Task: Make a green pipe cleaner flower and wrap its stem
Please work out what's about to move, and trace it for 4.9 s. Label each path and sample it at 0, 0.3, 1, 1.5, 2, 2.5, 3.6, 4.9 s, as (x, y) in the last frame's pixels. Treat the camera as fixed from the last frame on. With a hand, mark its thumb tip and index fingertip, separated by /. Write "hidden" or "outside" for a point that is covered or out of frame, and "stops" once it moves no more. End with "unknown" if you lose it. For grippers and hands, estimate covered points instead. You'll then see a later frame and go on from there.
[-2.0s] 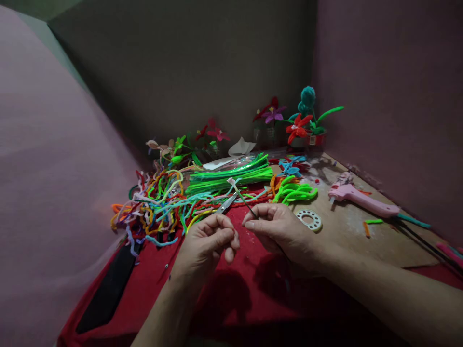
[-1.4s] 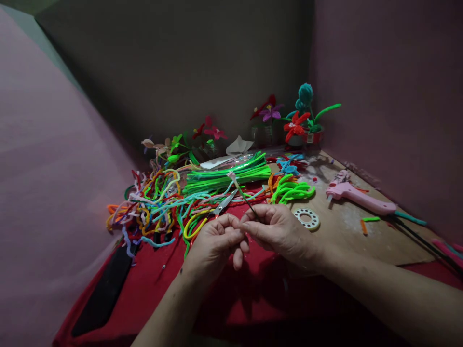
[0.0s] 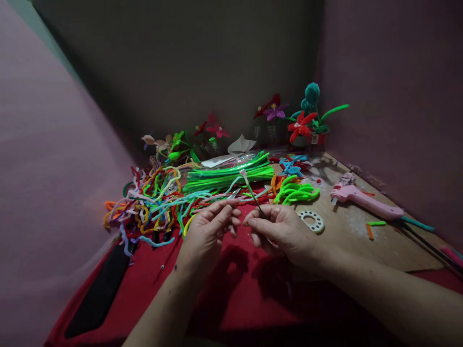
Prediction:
wire flower stem with pale stamen tip: (257, 203) (254, 207) (244, 206) (240, 210) (241, 196) (245, 211) (250, 215) (223, 211)
pink hot glue gun: (360, 198) (360, 198) (360, 198) (360, 198) (360, 198) (360, 198) (360, 198) (355, 172)
green pipe cleaner petal: hidden hidden hidden hidden hidden (294, 186) (268, 194) (246, 178)
left hand: (235, 207)/(240, 203) (248, 193)/(254, 191) (241, 189)/(241, 191) (232, 188)/(235, 191) (249, 179)/(249, 185) (254, 192)/(255, 197) (265, 197)/(268, 206) (240, 193)/(240, 195)
right hand: (246, 219)/(248, 228) (245, 222)/(250, 235) (249, 216)/(244, 226) (242, 225)/(239, 239) (298, 176)/(287, 177) (302, 179)/(294, 179) (277, 193)/(271, 194) (355, 188)/(348, 184)

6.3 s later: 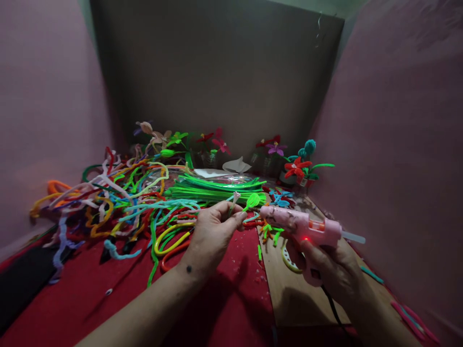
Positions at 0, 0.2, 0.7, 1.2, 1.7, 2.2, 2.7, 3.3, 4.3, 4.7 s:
wire flower stem with pale stamen tip: (226, 222) (227, 222) (228, 222) (224, 221) (231, 219) (249, 239) (252, 238) (264, 248) (273, 248) (272, 248)
pink hot glue gun: (307, 231) (307, 230) (309, 230) (326, 237) (336, 241) (366, 257) stops
green pipe cleaner petal: (254, 200) (254, 201) (255, 201) (249, 192) (260, 199) (290, 219) (292, 226) (296, 235) (299, 241) (298, 243)
left hand: (246, 214)/(244, 218) (247, 215)/(245, 218) (246, 214)/(244, 218) (243, 205)/(237, 205) (250, 211)/(242, 212) (271, 236)/(263, 239) (266, 224)/(271, 232) (271, 235)/(281, 253) (278, 250)/(286, 253) (274, 251)/(284, 254)
right hand: (299, 242)/(294, 258) (300, 242)/(296, 255) (300, 242)/(293, 246) unknown

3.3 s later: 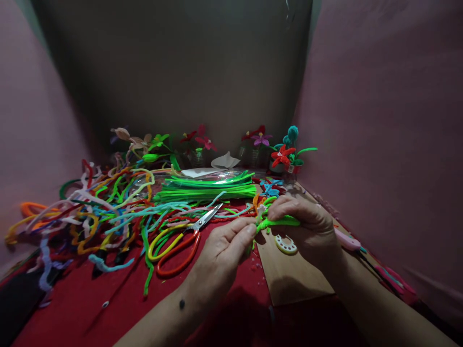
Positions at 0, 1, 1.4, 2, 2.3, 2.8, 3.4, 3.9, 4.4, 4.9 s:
wire flower stem with pale stamen tip: (250, 239) (259, 238) (258, 238) (237, 230) (234, 235) (232, 230) (248, 249) (248, 244) (240, 232) (236, 231)
pink hot glue gun: (341, 236) (341, 236) (341, 236) (341, 236) (341, 236) (341, 236) (341, 236) (324, 222) (338, 213) (373, 239)
green pipe cleaner petal: (278, 223) (281, 228) (281, 229) (259, 205) (234, 190) (235, 192) (263, 224) (254, 221) (253, 225) (252, 214)
green pipe cleaner petal: hidden hidden hidden hidden (283, 211) (286, 211) (281, 229) (278, 219) (272, 213) (267, 208)
left hand: (255, 226)/(266, 241) (263, 239)/(272, 240) (260, 241)/(269, 241) (245, 217)/(255, 227) (235, 206)/(243, 213) (237, 206)/(242, 211) (259, 229)/(267, 251) (251, 226)/(264, 235) (245, 226)/(243, 244) (244, 217)/(254, 227)
right hand: (272, 226)/(273, 221) (272, 231)/(274, 227) (271, 231)/(271, 227) (300, 211)/(299, 204) (301, 217)/(294, 219) (296, 211)/(291, 213) (278, 212)/(269, 214) (326, 226)/(329, 223) (341, 221)/(333, 211) (398, 282)/(333, 255)

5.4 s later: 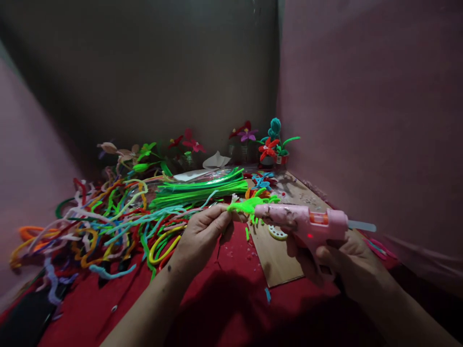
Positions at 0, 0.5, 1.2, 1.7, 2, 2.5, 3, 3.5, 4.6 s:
wire flower stem with pale stamen tip: (224, 228) (224, 230) (224, 229) (222, 227) (223, 226) (222, 229) (231, 237) (233, 239) (235, 247)
pink hot glue gun: (307, 224) (306, 223) (305, 222) (319, 216) (321, 220) (316, 206) (334, 210) stops
green pipe cleaner petal: (244, 207) (245, 209) (246, 209) (235, 203) (237, 204) (226, 196) (229, 206) (222, 212) (225, 218)
green pipe cleaner petal: (254, 202) (254, 203) (254, 203) (249, 198) (249, 199) (245, 196) (259, 207) (279, 200) (248, 219)
left hand: (231, 212)/(243, 219) (233, 213)/(243, 221) (232, 213)/(245, 220) (228, 209)/(241, 217) (230, 209)/(242, 216) (225, 207)/(234, 211) (230, 214)/(240, 224) (231, 217)/(242, 225) (237, 224)/(242, 232)
right hand: (316, 249)/(292, 255) (312, 249)/(295, 255) (312, 248)/(299, 255) (322, 240)/(307, 240) (325, 241)/(321, 256) (321, 210)/(315, 202) (272, 219)/(270, 187) (284, 203)/(284, 199) (256, 219)/(248, 222)

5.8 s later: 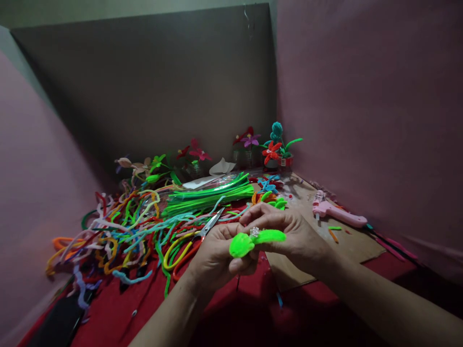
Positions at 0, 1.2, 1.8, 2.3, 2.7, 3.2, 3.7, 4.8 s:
wire flower stem with pale stamen tip: (246, 257) (246, 251) (236, 238) (233, 234) (235, 233) (236, 234) (236, 233) (245, 237)
green pipe cleaner petal: (241, 245) (238, 215) (216, 202) (215, 197) (218, 198) (218, 198) (219, 199) (231, 202)
green pipe cleaner petal: (270, 236) (264, 232) (226, 224) (225, 206) (228, 208) (227, 207) (228, 207) (240, 213)
green pipe cleaner petal: hidden hidden hidden (271, 200) (271, 200) (272, 201) (274, 197) (262, 210)
left hand: (253, 241)/(254, 253) (254, 235)/(255, 243) (242, 225)/(243, 234) (237, 217)/(236, 224) (239, 218)/(238, 225) (239, 218)/(237, 224) (237, 218)/(235, 223) (252, 223)/(248, 221)
right hand: (249, 241)/(244, 240) (253, 233)/(253, 232) (274, 200)/(270, 193) (280, 197)/(274, 199) (283, 200)/(273, 197) (285, 197)/(282, 198) (284, 190)/(278, 193) (275, 207)/(271, 210)

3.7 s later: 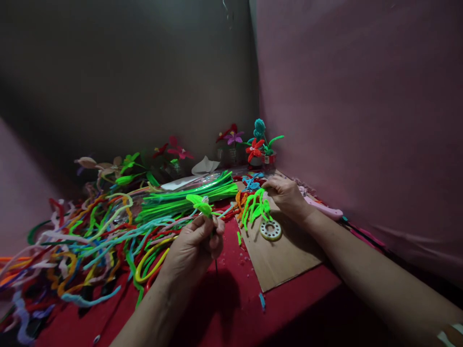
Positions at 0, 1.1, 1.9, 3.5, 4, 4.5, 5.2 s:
wire flower stem with pale stamen tip: (213, 237) (224, 241) (223, 237) (219, 248) stops
pink hot glue gun: (318, 205) (318, 205) (318, 205) hidden (300, 231) stops
green pipe cleaner petal: (195, 200) (208, 203) (207, 203) (206, 203) (208, 205) stops
green pipe cleaner petal: (205, 209) (219, 215) (217, 214) (221, 215) (224, 215) stops
green pipe cleaner petal: (256, 196) (241, 211) (236, 218) (238, 204) (237, 206) stops
left hand: (215, 221)/(214, 226) (231, 226)/(227, 223) (229, 224)/(227, 220) (229, 225)/(225, 229) (231, 225)/(228, 231) stops
right hand: (266, 189)/(261, 191) (255, 206)/(251, 210) (241, 214)/(237, 211) unknown

